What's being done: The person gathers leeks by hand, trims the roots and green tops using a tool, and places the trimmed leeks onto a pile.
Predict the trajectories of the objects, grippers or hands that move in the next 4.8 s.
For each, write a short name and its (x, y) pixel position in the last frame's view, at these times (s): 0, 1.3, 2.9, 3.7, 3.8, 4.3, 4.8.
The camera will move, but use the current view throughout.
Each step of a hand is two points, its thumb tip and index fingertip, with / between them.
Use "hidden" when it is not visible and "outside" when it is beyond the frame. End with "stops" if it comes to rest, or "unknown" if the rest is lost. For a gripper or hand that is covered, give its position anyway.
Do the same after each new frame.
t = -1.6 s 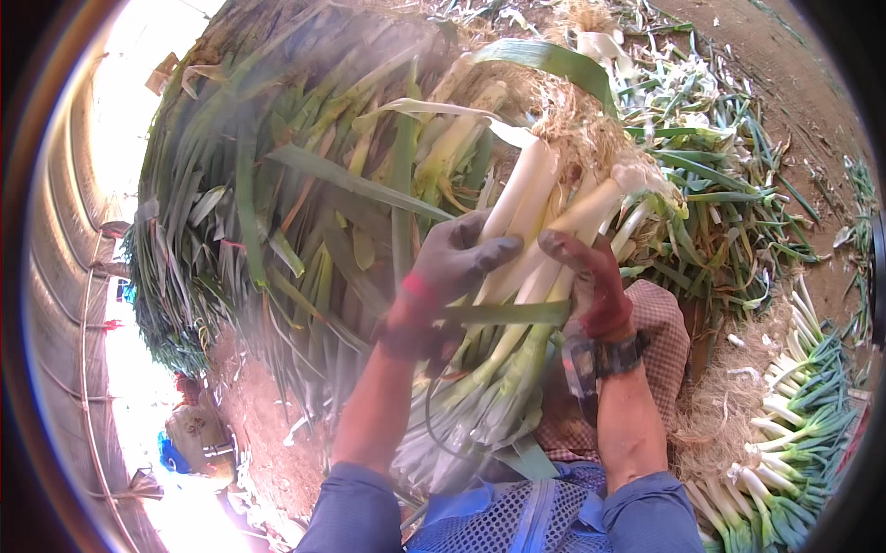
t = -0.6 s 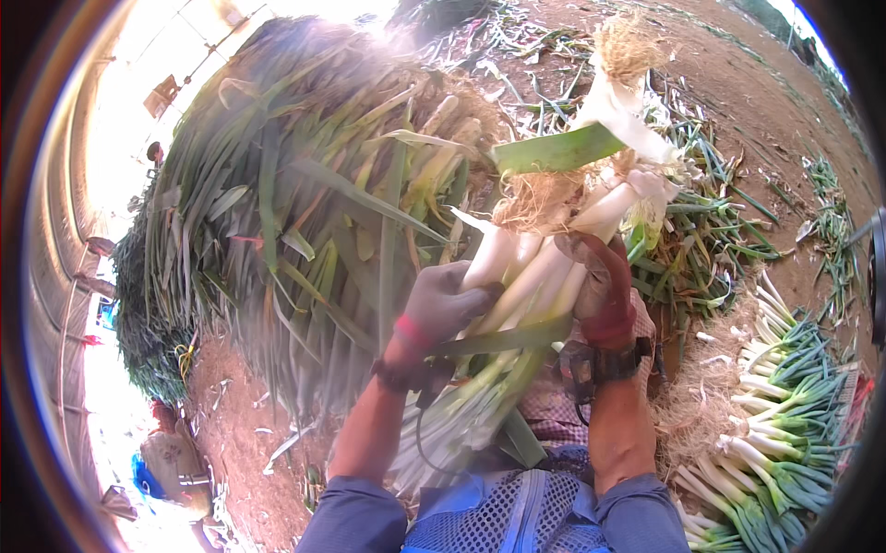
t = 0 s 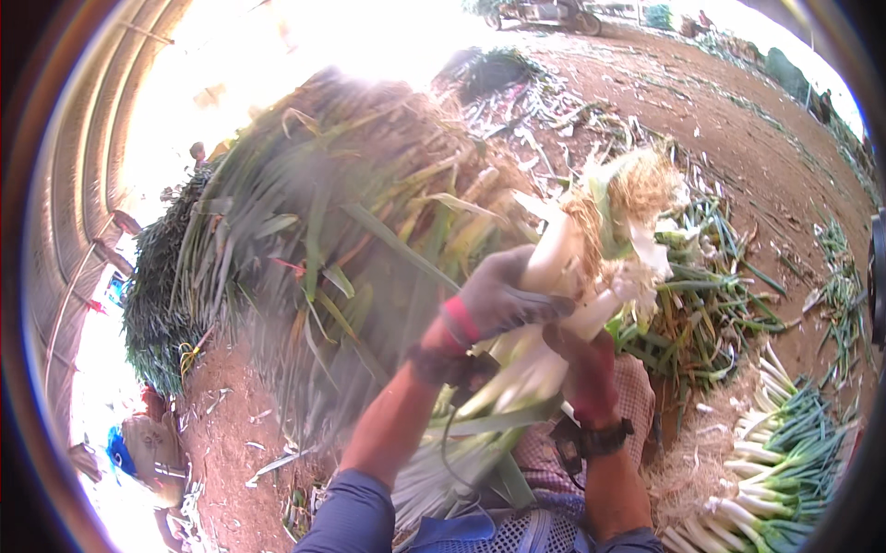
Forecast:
bunch of leeks: (515, 380) (531, 354) (501, 402) (508, 396) (512, 394) (509, 397) (517, 399)
peeled leek skins and leaves: (626, 200) (628, 223) (692, 222) hidden hidden hidden hidden
left hand: (568, 295)/(569, 263) (575, 317)/(550, 279) (568, 381)/(557, 353) (552, 368)/(560, 331) (552, 365)/(560, 329) (551, 370)/(560, 328) (560, 372)/(564, 338)
right hand: (552, 327)/(549, 315) (604, 273)/(588, 256) (686, 218)/(704, 197) (589, 354)/(598, 340) (587, 343)/(590, 338) (645, 305)/(645, 311) (627, 321)/(632, 317)

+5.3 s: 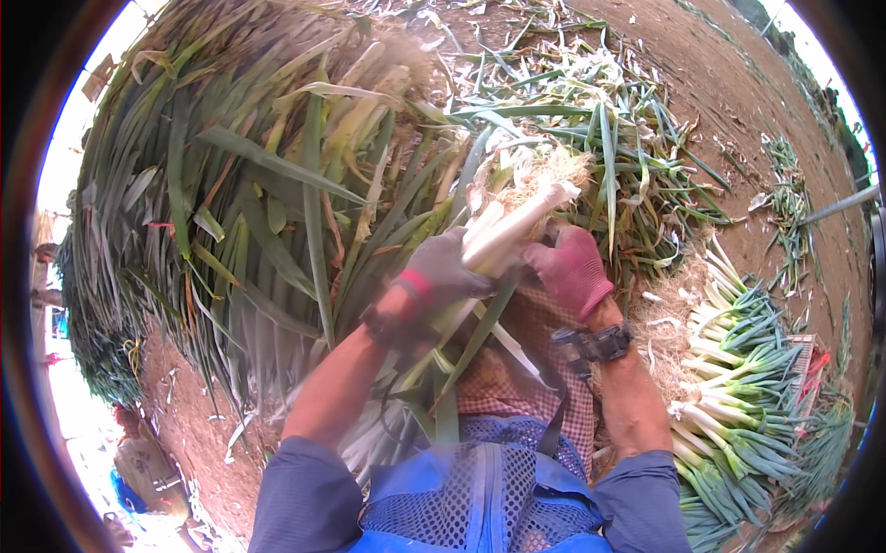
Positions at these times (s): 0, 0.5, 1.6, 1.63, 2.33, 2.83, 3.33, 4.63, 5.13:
bunch of leeks: (436, 321) (436, 327) (415, 315) (418, 311) (666, 126) (662, 117) (672, 137) (766, 489) (724, 473)
left hand: (489, 284)/(471, 242) (494, 285)/(486, 247) (442, 281)/(458, 240) (426, 280)/(446, 242) (367, 211)/(354, 165) (577, 82)/(576, 101) (355, 226)/(356, 235) (739, 491)/(762, 451) (657, 327)/(654, 314)
right hand: (529, 235)/(526, 241) (562, 237)/(540, 190) (504, 192)/(497, 170) (513, 175)/(507, 151) unknown

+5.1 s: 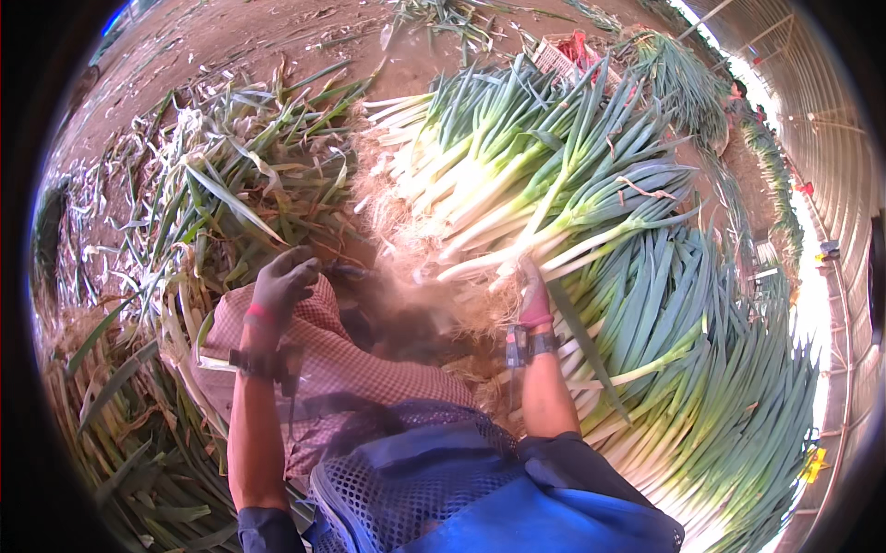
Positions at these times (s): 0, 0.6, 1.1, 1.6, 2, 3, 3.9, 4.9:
bunch of leeks: hidden hidden hidden hidden hidden (223, 440) (247, 422) (247, 417)
loose green leek leaf: (588, 348) (588, 348) (588, 348) (560, 320) (536, 235) (92, 391) stops
dry brown leaf strip: (645, 188) (634, 207) (628, 103) hidden hidden hidden hidden hidden
left hand: (310, 258)/(310, 248) (291, 275)/(293, 260) (309, 266)/(308, 252) (317, 274)/(315, 254) (324, 278)/(321, 260) (192, 408)/(191, 408) (194, 343)/(183, 342) (196, 339)/(189, 334)
right hand: (529, 254)/(509, 249) (631, 207)/(641, 204) (644, 122)/(636, 93) (559, 321)/(569, 316) (600, 161)/(591, 163) (201, 378)/(210, 364) (217, 350)/(221, 348) (227, 347)/(230, 349)

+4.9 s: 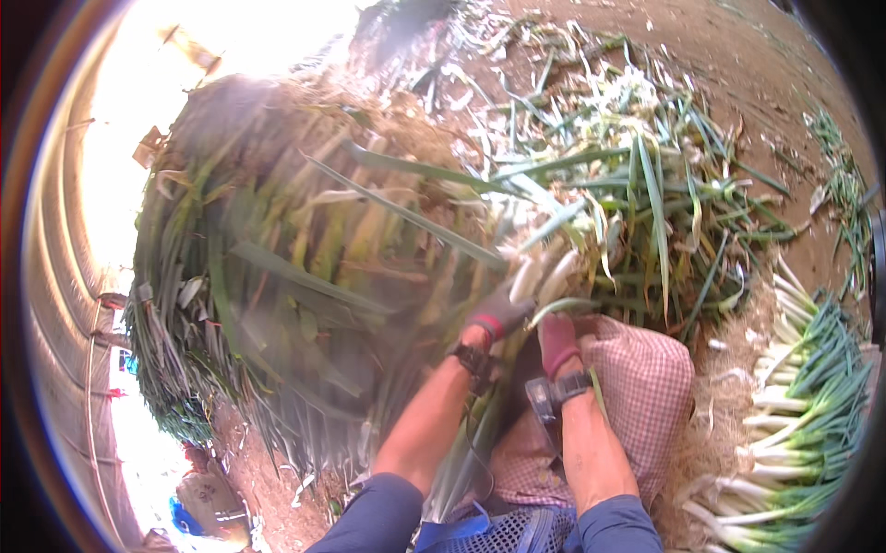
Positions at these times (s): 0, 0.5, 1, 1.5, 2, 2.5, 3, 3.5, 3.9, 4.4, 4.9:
bunch of leeks: (487, 380) (486, 380) (460, 433) (453, 466) (461, 458) (459, 471) (463, 462) (469, 461) (479, 461) (464, 465) (465, 459)
peeled leek skins and leaves: hidden hidden hidden hidden hidden (541, 279) (530, 310) (567, 305) (692, 175) hidden hidden
left hand: (536, 296)/(525, 272) (513, 324)/(513, 290) (479, 385)/(481, 351) (496, 393)/(483, 340) (505, 420)/(521, 373) (510, 450)/(517, 412) (545, 432)/(534, 402) (560, 441)/(544, 417) (563, 454)/(550, 409) (548, 451)/(536, 404) (555, 439)/(535, 392)
right hand: (537, 315)/(536, 317) (528, 311)/(522, 304) (533, 339)/(516, 313) (510, 395)/(500, 364) (541, 353)/(504, 345) (743, 132)/(724, 151) (526, 397)/(550, 340) (621, 238)/(651, 170) (729, 117)/(741, 117) (561, 291)/(557, 294) (577, 411)/(607, 372)

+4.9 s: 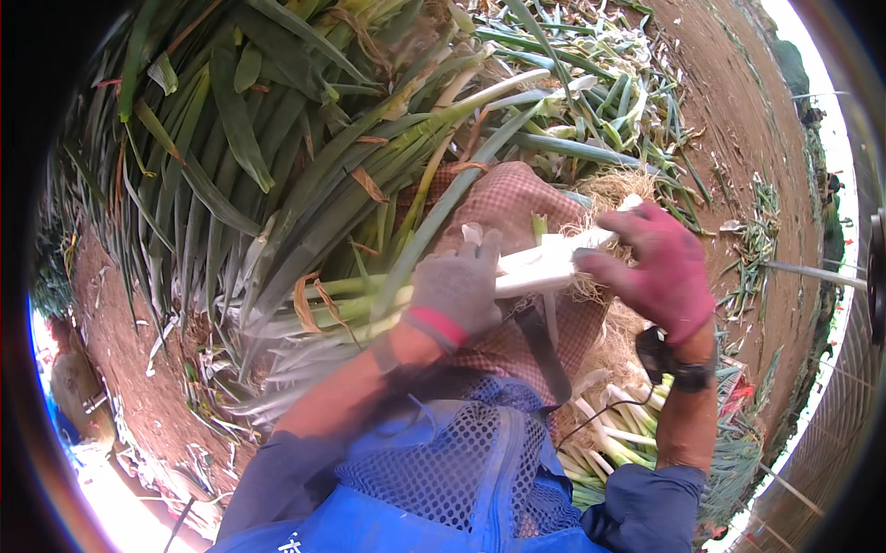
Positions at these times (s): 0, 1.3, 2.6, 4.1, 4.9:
bunch of leeks: (401, 297) (436, 327) (532, 363) (451, 412) (441, 450)
left hand: (502, 292)/(493, 233) (478, 282)/(476, 225) (478, 289)/(476, 255) (490, 278)/(507, 246) (496, 250)/(495, 229)
right hand: (583, 253)/(609, 226) (649, 224)/(654, 204) (618, 184)/(628, 150) (507, 249)/(494, 226) (533, 210)/(529, 185)

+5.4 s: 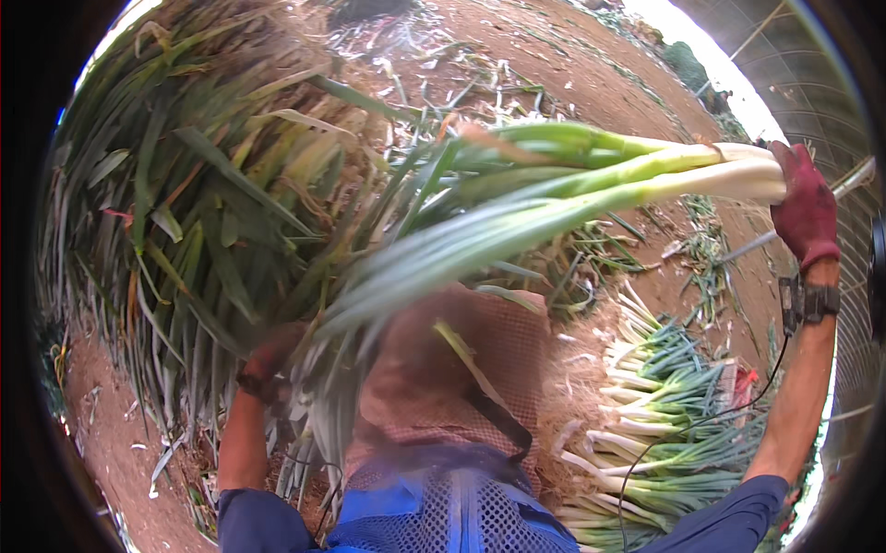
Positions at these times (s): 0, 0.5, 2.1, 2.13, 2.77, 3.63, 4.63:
bunch of leeks: (568, 187) (626, 208) (671, 457) stops
left hand: (307, 327)/(316, 326) (330, 316)/(335, 323) (329, 311)/(335, 316) (328, 312)/(334, 316) (369, 313)/(358, 299) (386, 317)/(389, 313) (327, 356)/(321, 344)
right hand: (781, 179)/(772, 138) (813, 225)/(805, 187) (632, 440)/(623, 428) (637, 437)/(626, 424) (589, 343)/(584, 340) (442, 263)/(438, 257) (373, 295)/(380, 286)

